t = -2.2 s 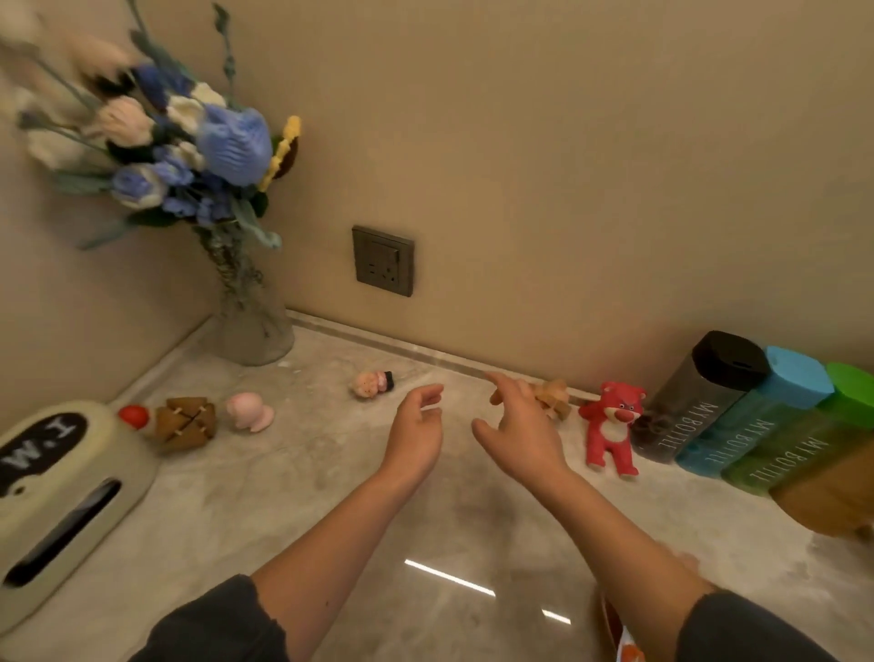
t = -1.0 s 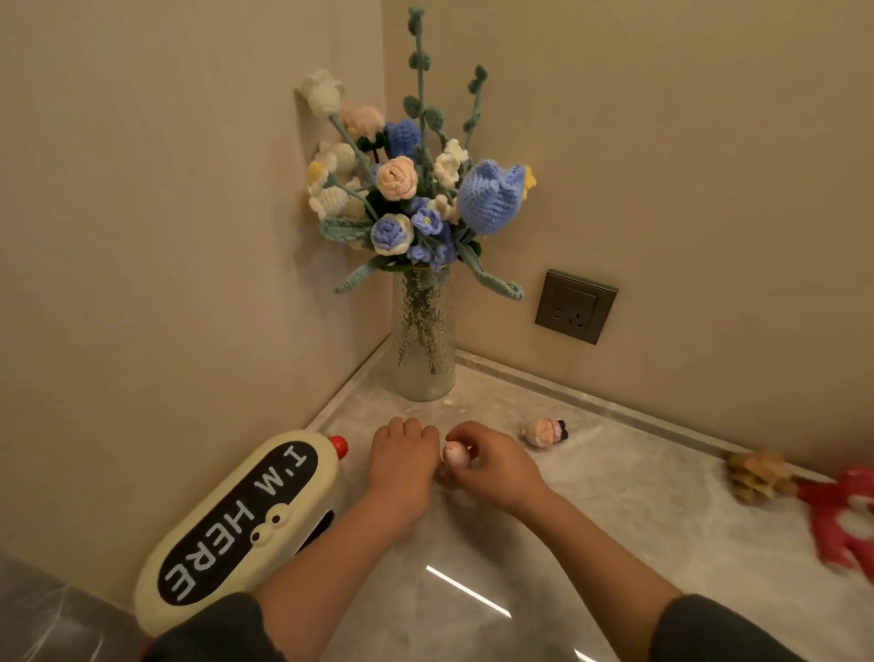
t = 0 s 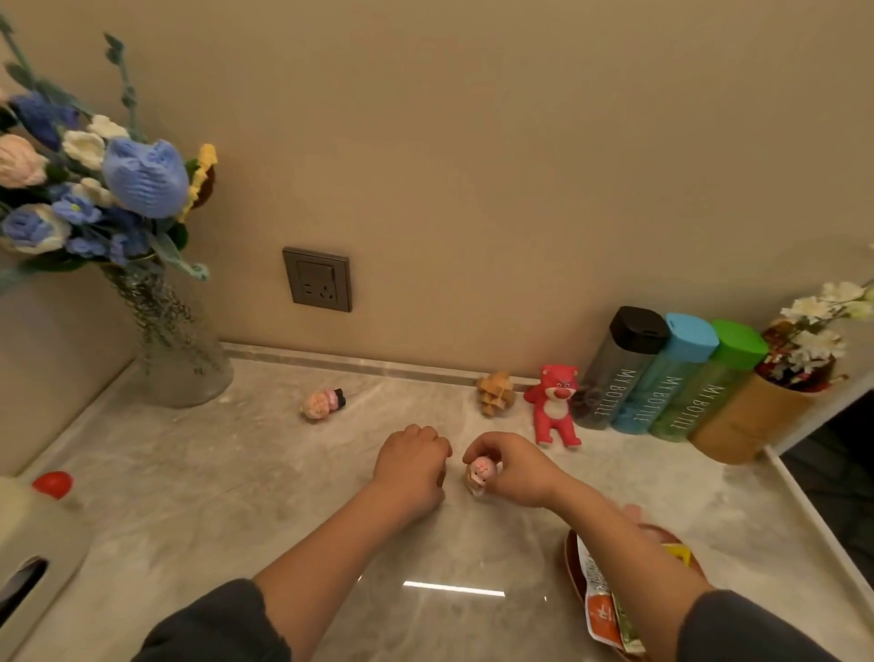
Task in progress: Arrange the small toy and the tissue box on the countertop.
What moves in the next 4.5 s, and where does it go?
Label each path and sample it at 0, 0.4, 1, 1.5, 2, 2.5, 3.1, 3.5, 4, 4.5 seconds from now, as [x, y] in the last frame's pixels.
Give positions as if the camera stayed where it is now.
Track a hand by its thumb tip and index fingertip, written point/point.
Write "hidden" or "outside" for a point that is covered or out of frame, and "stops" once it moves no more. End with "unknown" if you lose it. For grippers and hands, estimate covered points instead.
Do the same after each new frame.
pink pig figurine: [481, 474] [480, 473] [480, 476] [480, 476] [480, 476] [480, 476] [492, 449] [497, 404] [505, 392] [507, 392]
spiky wooden burr puzzle: [496, 393] [496, 393] [494, 391] [407, 388] [399, 388] stops
small doll figurine with dark base: [322, 403] [322, 403] [322, 403] [322, 403] [355, 394] [396, 384] [456, 396] [465, 389] [479, 381] [480, 375]
left hand: [444, 480]/[450, 441] [457, 437]/[465, 419] [472, 391]/[477, 367] [386, 383]/[399, 367] [340, 409]/[346, 379] [415, 368]/[410, 370] [475, 412]/[461, 383] [478, 406]/[476, 379] [485, 395]/[491, 371] [482, 385]/[483, 356]
right hand: [483, 479]/[465, 463] [492, 469]/[467, 446] [492, 408]/[491, 383] [422, 403]/[403, 377] [424, 403]/[426, 372] [449, 437]/[447, 421] [489, 441]/[488, 434] [498, 392]/[507, 386] [519, 392]/[517, 382] [514, 398]/[505, 372]

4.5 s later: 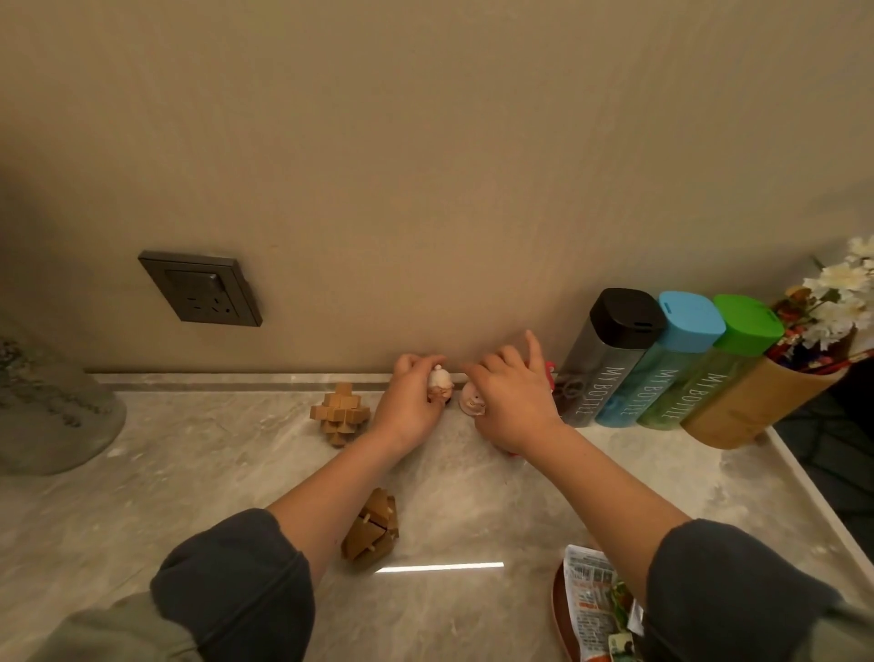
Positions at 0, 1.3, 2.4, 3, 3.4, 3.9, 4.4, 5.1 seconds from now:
faceted wooden puzzle ball: [371, 527] [371, 506] [381, 404] [391, 402] stops
cream "I'M HERE" tissue box: outside outside outside outside outside outside outside [215, 449]
left hand: [442, 393]/[442, 355] [339, 434]/[339, 399] [339, 408]/[331, 392] [227, 469]/[200, 431] outside outside outside [126, 507]/[49, 464]
right hand: [482, 405]/[469, 373] [362, 547]/[360, 495] [379, 426]/[377, 367] [264, 474]/[257, 422] [20, 621]/[9, 557] outside outside [150, 513]/[156, 468]

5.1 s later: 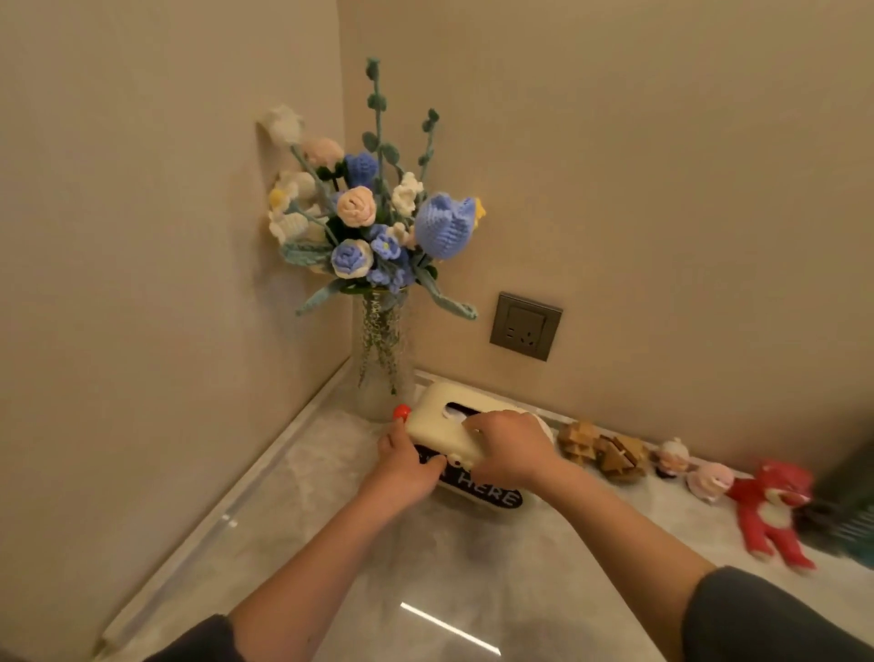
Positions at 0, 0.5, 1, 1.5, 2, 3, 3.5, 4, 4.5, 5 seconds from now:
cream "I'M HERE" tissue box: [475, 444] [487, 413] stops
bowl of snack packets: outside outside outside outside outside outside [682, 630] [474, 538] [374, 486] [366, 473]
left hand: [442, 456]/[396, 410] [459, 410]/[412, 384] [462, 406]/[418, 381] [467, 396]/[439, 376] [665, 528]/[661, 497] outside outside/[750, 652] [443, 572]/[458, 533] [312, 490]/[327, 460] [304, 473]/[315, 443]
right hand: [469, 465]/[468, 436] [492, 431]/[480, 396] [499, 428]/[480, 383] [511, 422]/[495, 375] [713, 540]/[715, 485] outside outside [534, 582]/[548, 547] [391, 502]/[402, 485] [375, 479]/[361, 469]

